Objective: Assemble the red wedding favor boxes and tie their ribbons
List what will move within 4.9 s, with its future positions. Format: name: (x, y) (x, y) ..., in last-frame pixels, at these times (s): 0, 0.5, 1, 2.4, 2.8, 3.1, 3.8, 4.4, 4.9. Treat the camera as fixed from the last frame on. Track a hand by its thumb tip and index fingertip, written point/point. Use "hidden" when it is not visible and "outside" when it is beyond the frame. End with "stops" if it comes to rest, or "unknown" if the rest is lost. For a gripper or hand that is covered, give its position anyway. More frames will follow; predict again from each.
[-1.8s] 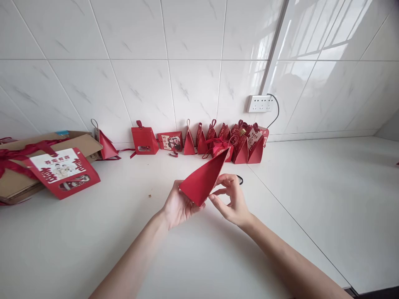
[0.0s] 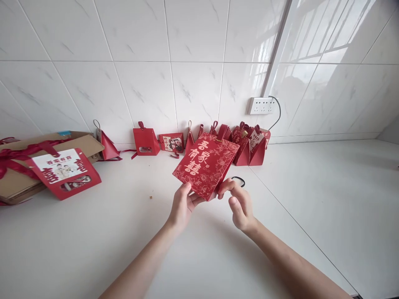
red floral favor box with gold characters: (206, 167) (208, 166) (206, 181) (225, 190) (220, 187) (212, 184) (208, 181) (210, 176) (200, 186)
left hand: (193, 179)/(201, 177) (198, 185)/(201, 181) (193, 179)/(204, 189) (206, 208)/(197, 180) (206, 207)/(198, 184) (186, 178)/(187, 176) (195, 183)/(192, 176) (184, 172)/(192, 180) (167, 179)/(179, 179)
right hand: (232, 197)/(221, 198) (219, 195)/(218, 205) (223, 182)/(223, 189) (241, 176)/(233, 181) (245, 175)/(237, 182) (235, 171)/(230, 186) (228, 176)/(229, 190) (227, 178)/(223, 197) (211, 209)/(211, 208)

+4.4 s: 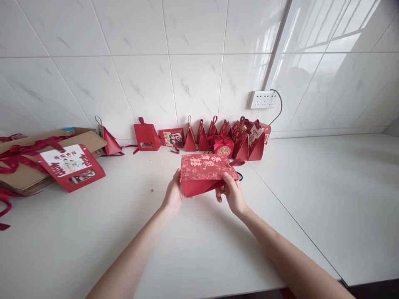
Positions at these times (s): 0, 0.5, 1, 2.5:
red floral favor box with gold characters: (206, 174) (196, 182) (195, 180) (250, 191)
left hand: (182, 170)/(190, 177) (165, 176)/(176, 176) (175, 188)/(181, 185) (190, 187)/(189, 200)
right hand: (222, 175)/(219, 193) (206, 204)/(207, 204) (216, 191)/(211, 185) (266, 177)/(266, 184)

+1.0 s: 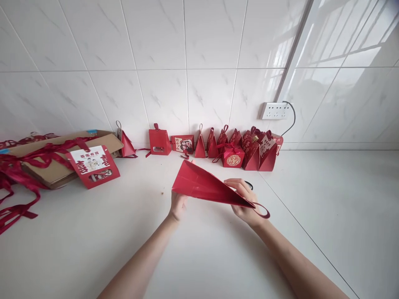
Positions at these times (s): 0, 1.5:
red floral favor box with gold characters: (207, 185) (263, 200)
left hand: (188, 191)/(193, 189) (201, 191)/(199, 204)
right hand: (227, 198)/(223, 191) (281, 187)/(281, 195)

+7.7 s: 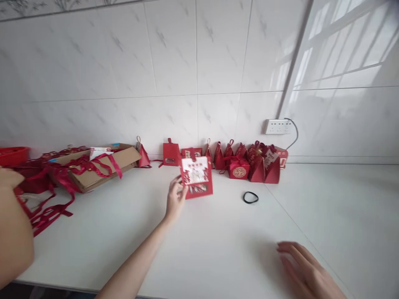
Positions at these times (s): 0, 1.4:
red window box with white card and red loop: (197, 176) (219, 211)
left hand: (184, 187)/(182, 192) (215, 199)/(224, 195)
right hand: (282, 254)/(275, 248) (226, 203)/(226, 203)

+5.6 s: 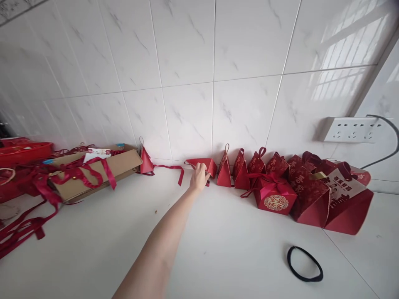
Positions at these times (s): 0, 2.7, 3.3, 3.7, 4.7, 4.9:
red favor box with cartoon couple print: (203, 166) outside stops
red window box with white card and gold loop: (146, 161) (164, 169) (174, 174) (179, 157) outside outside
left hand: (209, 174)/(207, 170) (156, 179)/(155, 176) (186, 173)/(171, 165) (170, 168)/(173, 164) (231, 282)/(213, 284) outside

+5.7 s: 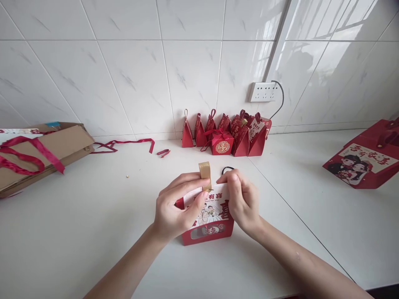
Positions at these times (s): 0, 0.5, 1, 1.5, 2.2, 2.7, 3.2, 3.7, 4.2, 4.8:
left hand: (204, 189)/(213, 182) (202, 191)/(214, 182) (201, 190)/(213, 180) (202, 190)/(213, 178) (202, 189)/(212, 177) (204, 189)/(213, 176) (201, 189)/(213, 176) (204, 191)/(212, 177) (203, 189)/(211, 176) (195, 183)/(199, 172)
right hand: (232, 174)/(220, 187) (217, 190)/(216, 188) (216, 188)/(216, 192) (215, 188)/(217, 191) (214, 188)/(213, 192) (217, 187)/(213, 192) (215, 187)/(213, 192) (215, 188)/(214, 192) (214, 189)/(214, 193) (218, 197)/(219, 167)

